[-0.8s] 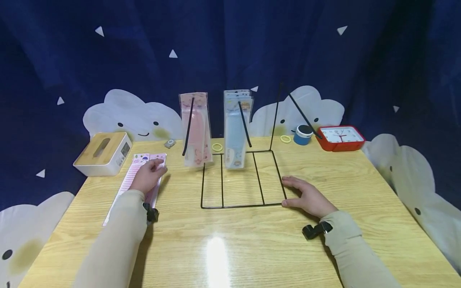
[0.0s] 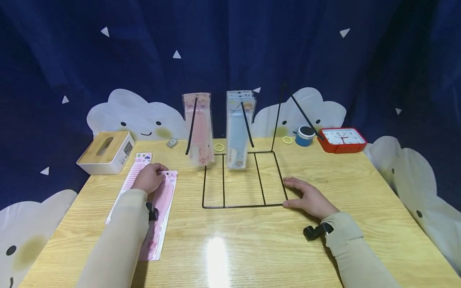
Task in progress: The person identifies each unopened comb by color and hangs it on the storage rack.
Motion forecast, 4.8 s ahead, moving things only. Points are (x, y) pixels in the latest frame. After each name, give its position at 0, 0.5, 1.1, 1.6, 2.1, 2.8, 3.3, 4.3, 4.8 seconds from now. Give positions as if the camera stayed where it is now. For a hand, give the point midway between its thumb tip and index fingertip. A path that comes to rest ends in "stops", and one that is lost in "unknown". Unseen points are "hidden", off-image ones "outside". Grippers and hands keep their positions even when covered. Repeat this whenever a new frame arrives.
packaged pink fine-tooth comb: (160, 212) (159, 212) (185, 206) (192, 196) (198, 153) (199, 134) (201, 130) stops
packaged pink wide-tooth comb: (128, 184) hidden hidden hidden hidden hidden hidden (147, 198) (151, 201)
left hand: (168, 172) (166, 162) (182, 153) (188, 145) (192, 111) (188, 101) (157, 158) (156, 173) (162, 176)

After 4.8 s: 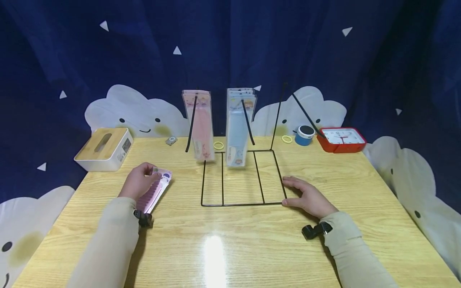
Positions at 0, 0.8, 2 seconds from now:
packaged pink wide-tooth comb: (150, 198) (182, 202) (195, 173)
left hand: (161, 174) (177, 164) (185, 137)

